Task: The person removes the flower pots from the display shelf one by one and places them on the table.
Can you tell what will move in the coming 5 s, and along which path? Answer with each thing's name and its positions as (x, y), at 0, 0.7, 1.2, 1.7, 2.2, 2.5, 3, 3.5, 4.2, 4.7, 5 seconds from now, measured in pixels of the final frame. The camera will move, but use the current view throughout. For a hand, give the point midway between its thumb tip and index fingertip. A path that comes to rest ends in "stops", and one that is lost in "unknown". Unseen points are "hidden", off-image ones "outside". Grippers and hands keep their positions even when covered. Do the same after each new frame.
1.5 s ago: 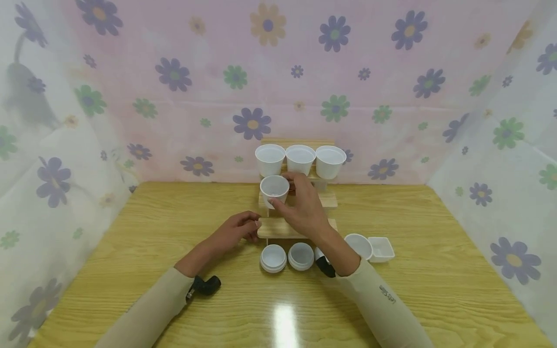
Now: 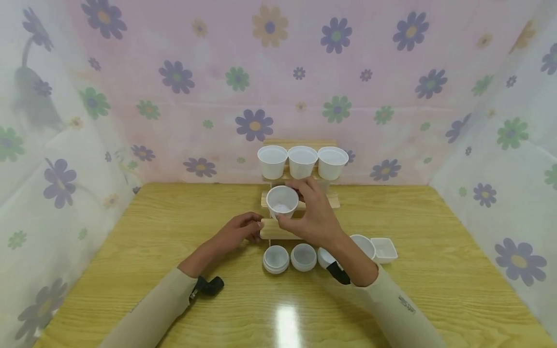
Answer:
white round plastic flower pot: (282, 202) (287, 205) (287, 206) (287, 207) (287, 211) (287, 214) (294, 220) (305, 220) (326, 220) (337, 218) (346, 220)
right hand: (276, 201) (280, 203) (279, 205) (279, 206) (279, 210) (279, 212) (285, 218) (297, 219) (319, 219) (331, 216) (339, 214)

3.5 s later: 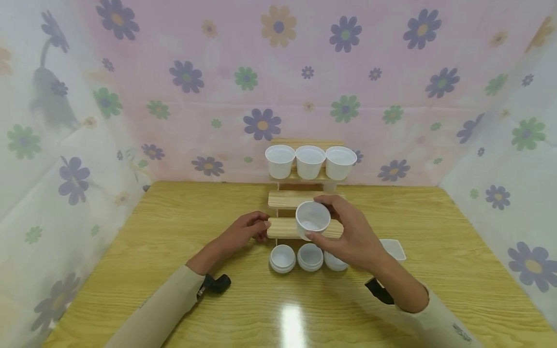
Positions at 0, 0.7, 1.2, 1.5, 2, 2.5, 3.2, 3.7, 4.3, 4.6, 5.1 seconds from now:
white round plastic flower pot: (312, 219) (334, 220) (346, 218) (354, 221) (362, 219) (384, 211) (403, 213) (411, 218) (416, 226) (416, 226) (415, 230)
right hand: (304, 218) (326, 219) (338, 217) (347, 215) (352, 215) (373, 209) (394, 212) (399, 218) (404, 226) (406, 229) (407, 232)

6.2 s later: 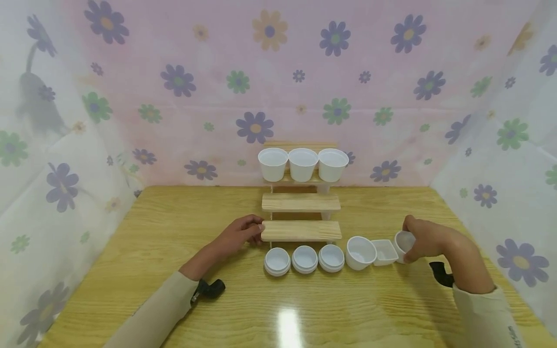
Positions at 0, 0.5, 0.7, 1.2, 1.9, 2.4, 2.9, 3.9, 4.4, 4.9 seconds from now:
right hand: (399, 247) (396, 247) (391, 243) (378, 222) (372, 194) (364, 181) (355, 173) (337, 160) (334, 159) (332, 161)

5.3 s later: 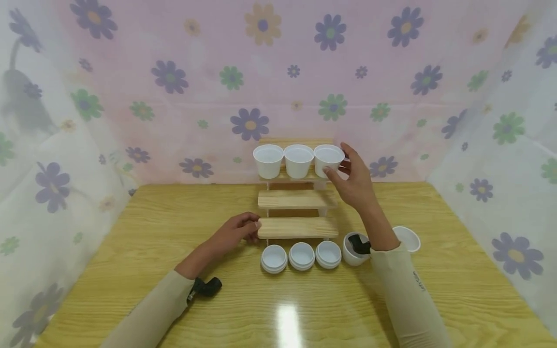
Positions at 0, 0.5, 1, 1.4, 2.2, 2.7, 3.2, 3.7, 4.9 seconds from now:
white round plastic flower pot: (328, 160) (329, 160) (332, 159) (335, 159) (339, 160) (335, 168) (331, 174) (324, 182) (311, 200)
right hand: (327, 157) (326, 158) (330, 157) (333, 156) (335, 159) (331, 166) (325, 172) (319, 180) (304, 201)

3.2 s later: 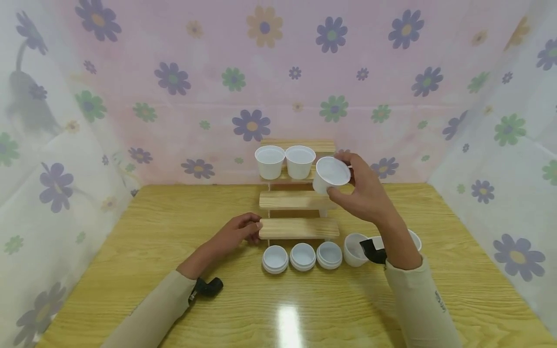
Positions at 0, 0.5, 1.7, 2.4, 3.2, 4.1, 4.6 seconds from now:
white round plastic flower pot: (332, 175) (325, 183) (312, 200) (307, 209) (297, 224) (286, 240) (279, 249)
right hand: (326, 173) (320, 181) (305, 202) (299, 210) (287, 226) (276, 240) (272, 251)

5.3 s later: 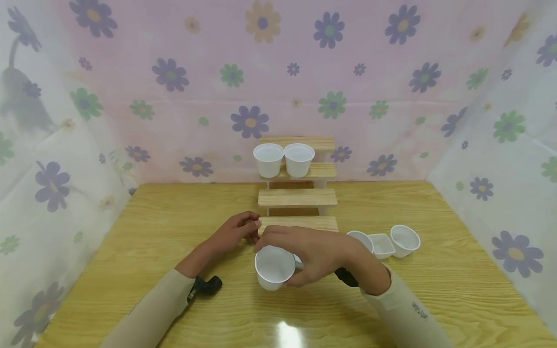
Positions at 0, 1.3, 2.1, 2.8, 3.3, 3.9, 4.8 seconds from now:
white round plastic flower pot: (275, 267) (268, 282) stops
right hand: (263, 270) (257, 290) (257, 293) (256, 295) (246, 279) (253, 245) (266, 202)

